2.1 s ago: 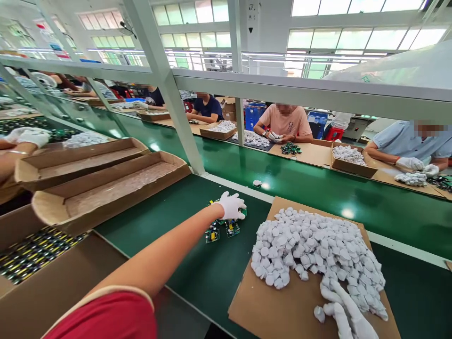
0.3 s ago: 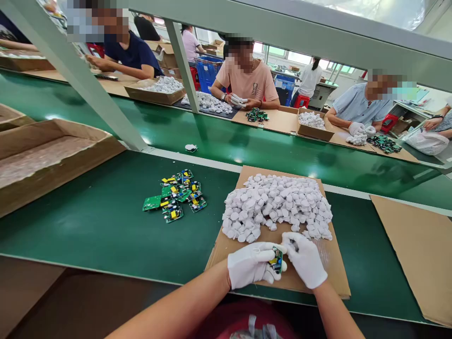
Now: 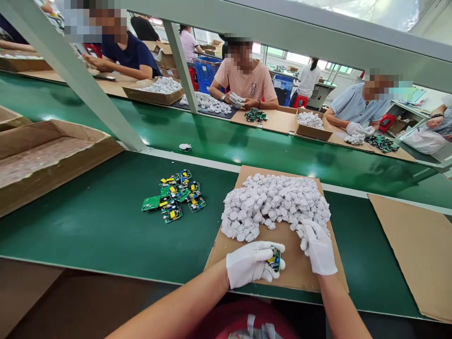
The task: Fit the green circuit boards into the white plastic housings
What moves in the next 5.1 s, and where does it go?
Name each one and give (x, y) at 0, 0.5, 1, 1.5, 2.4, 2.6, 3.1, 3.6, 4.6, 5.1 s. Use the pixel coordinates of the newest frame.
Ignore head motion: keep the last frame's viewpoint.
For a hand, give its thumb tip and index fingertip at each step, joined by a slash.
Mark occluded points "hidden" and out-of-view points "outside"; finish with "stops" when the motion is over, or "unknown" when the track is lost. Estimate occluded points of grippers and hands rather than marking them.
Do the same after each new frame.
green circuit board with yellow transformer: (274, 259) (274, 260) (274, 259) (272, 258) (285, 254) (283, 251) (285, 252) (289, 252) (288, 249) (285, 262)
white plastic housing: hidden (314, 246) (309, 251) (304, 253) (292, 257) (290, 256) (291, 257) (291, 259) (290, 257) (289, 252)
left hand: (275, 251)/(284, 250) (275, 252)/(284, 250) (274, 252)/(283, 250) (275, 253)/(283, 250) (294, 263)/(295, 252) (292, 259)/(294, 252) (303, 262)/(298, 264) (294, 254)/(294, 265) (290, 253)/(297, 254) (288, 261)/(294, 260)
right hand: (306, 225)/(302, 220) (319, 229)/(308, 241) (299, 271)/(302, 247) (285, 284)/(286, 250) (298, 264)/(294, 253) (294, 262)/(288, 250) (293, 262)/(289, 253) (292, 260)/(295, 240) (290, 256)/(288, 236) (289, 260)/(286, 237)

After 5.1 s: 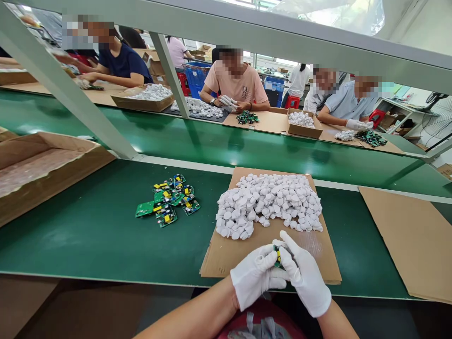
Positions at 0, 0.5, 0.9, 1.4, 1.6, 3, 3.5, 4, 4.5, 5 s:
green circuit board with yellow transformer: (278, 255) (279, 254) (279, 249) (282, 248) (278, 246) (266, 233) (224, 154) (207, 154) (189, 154) (189, 154)
white plastic housing: (281, 246) (282, 249) (282, 251) (283, 254) (280, 255) (266, 240) (236, 206) (210, 177) (188, 151) (188, 151)
left hand: (279, 253)/(286, 252) (281, 258)/(288, 254) (287, 257)/(291, 255) (283, 247)/(290, 260) (285, 251)/(290, 256) (273, 241)/(274, 243) (242, 167)/(235, 158) (235, 160)/(233, 156) (191, 210)/(195, 194) (197, 208)/(202, 199)
right hand: (282, 253)/(279, 232) (280, 253)/(275, 234) (280, 251)/(272, 243) (273, 256)/(274, 236) (283, 251)/(273, 237) (292, 236)/(291, 222) (286, 227)/(285, 222) (286, 225)/(286, 225) (286, 247)/(285, 237) (278, 275)/(279, 244)

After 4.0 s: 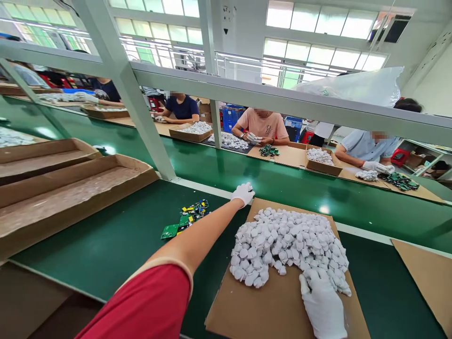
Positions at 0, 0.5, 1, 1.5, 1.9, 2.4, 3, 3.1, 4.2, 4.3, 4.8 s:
green circuit board with yellow transformer: (248, 199) (234, 199) stops
white plastic housing: (250, 224) (234, 197) stops
green circuit board with yellow transformer: hidden hidden hidden (200, 229) (278, 323) (299, 304) (297, 304) (299, 300) (298, 301) (298, 306) (304, 310)
white plastic housing: hidden hidden hidden hidden (320, 312) (310, 313) (307, 312) (306, 315) (304, 312) (304, 313) (304, 319)
left hand: (256, 192)/(254, 187) (210, 240)/(216, 223) (215, 239)/(220, 229) (215, 228)/(218, 227) (287, 302)/(294, 302) (306, 313)/(304, 295) (306, 317)/(306, 295) (304, 312)/(307, 301) (310, 313)/(310, 311) (316, 321)/(313, 319) (313, 317)/(313, 323)
right hand: (305, 276)/(305, 276) (304, 308)/(303, 292) outside/(297, 302) (311, 322)/(310, 291) (328, 303)/(319, 292) (319, 323)/(312, 305) (316, 328)/(311, 312) (316, 328)/(311, 312) (310, 320)/(304, 304) (309, 320)/(302, 306) (304, 320)/(306, 289)

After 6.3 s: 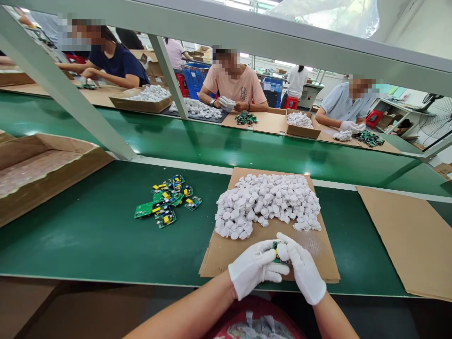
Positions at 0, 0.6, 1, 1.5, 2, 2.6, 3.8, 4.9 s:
green circuit board with yellow transformer: (278, 251) (274, 254) (273, 251) (270, 244) (274, 246) (276, 245) (277, 245) (273, 243)
left hand: (280, 252)/(286, 251) (277, 253)/(281, 254) (278, 255)/(283, 249) (285, 257)/(287, 261) (286, 252)/(283, 259) (285, 252)/(287, 255) (284, 253)/(289, 249) (280, 256)/(288, 250)
right hand: (289, 245)/(278, 235) (280, 250)/(273, 236) (279, 250)/(275, 233) (279, 257)/(277, 244) (283, 255)/(279, 233) (281, 248)/(271, 236) (277, 251)/(268, 245) (272, 263)/(268, 238)

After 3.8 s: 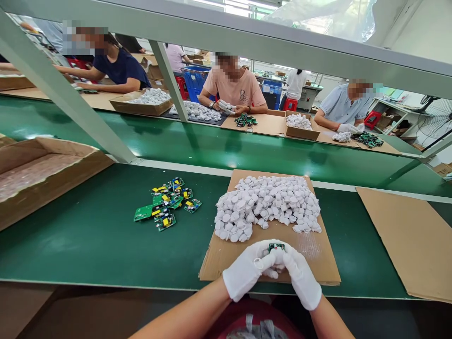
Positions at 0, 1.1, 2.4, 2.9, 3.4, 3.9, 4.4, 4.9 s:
green circuit board with yellow transformer: (276, 248) (272, 245) hidden (142, 148) stops
white plastic housing: (278, 255) (273, 253) hidden (142, 145) stops
green circuit board with yellow transformer: hidden hidden hidden hidden hidden hidden (211, 199) (243, 281)
green circuit board with yellow transformer: (165, 221) (165, 221) (165, 221) (165, 221) (175, 230) stops
left hand: (284, 255)/(289, 251) (280, 258)/(287, 252) (223, 155)/(221, 153) (175, 175)/(173, 170) (193, 187)/(195, 181) (208, 180)/(200, 180) (214, 189)/(218, 187) (244, 273)/(255, 265)
right hand: (276, 252)/(268, 246) (272, 265)/(268, 240) unknown

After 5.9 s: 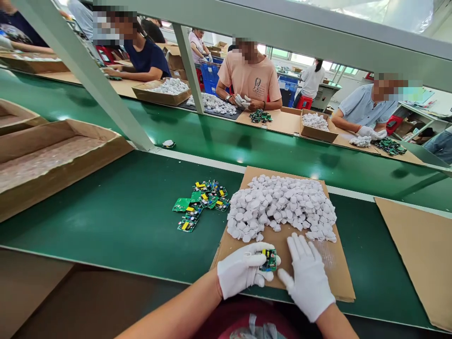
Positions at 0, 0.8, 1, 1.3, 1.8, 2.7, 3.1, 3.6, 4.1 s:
green circuit board with yellow transformer: (268, 260) (275, 256) (276, 252) (282, 248) (287, 254) (288, 255) (293, 257) (288, 257) (292, 257)
white plastic housing: hidden hidden (303, 250) (293, 255) (293, 257) (293, 261) (293, 263) (289, 264) (289, 263)
left hand: (267, 257)/(272, 249) (276, 256)/(276, 245) (279, 252)/(280, 242) (284, 251)/(285, 240) (291, 262)/(293, 244) (300, 261)/(297, 263) (297, 260)/(298, 267) (302, 267)/(294, 273) (293, 255)/(294, 265)
right hand: (280, 273)/(283, 241) (297, 252)/(293, 239) (310, 248)/(303, 242) (300, 265)/(298, 253) (298, 263)/(294, 253) (297, 268)/(305, 241) (293, 265)/(297, 241) (287, 276)/(284, 261) (286, 262)/(283, 242)

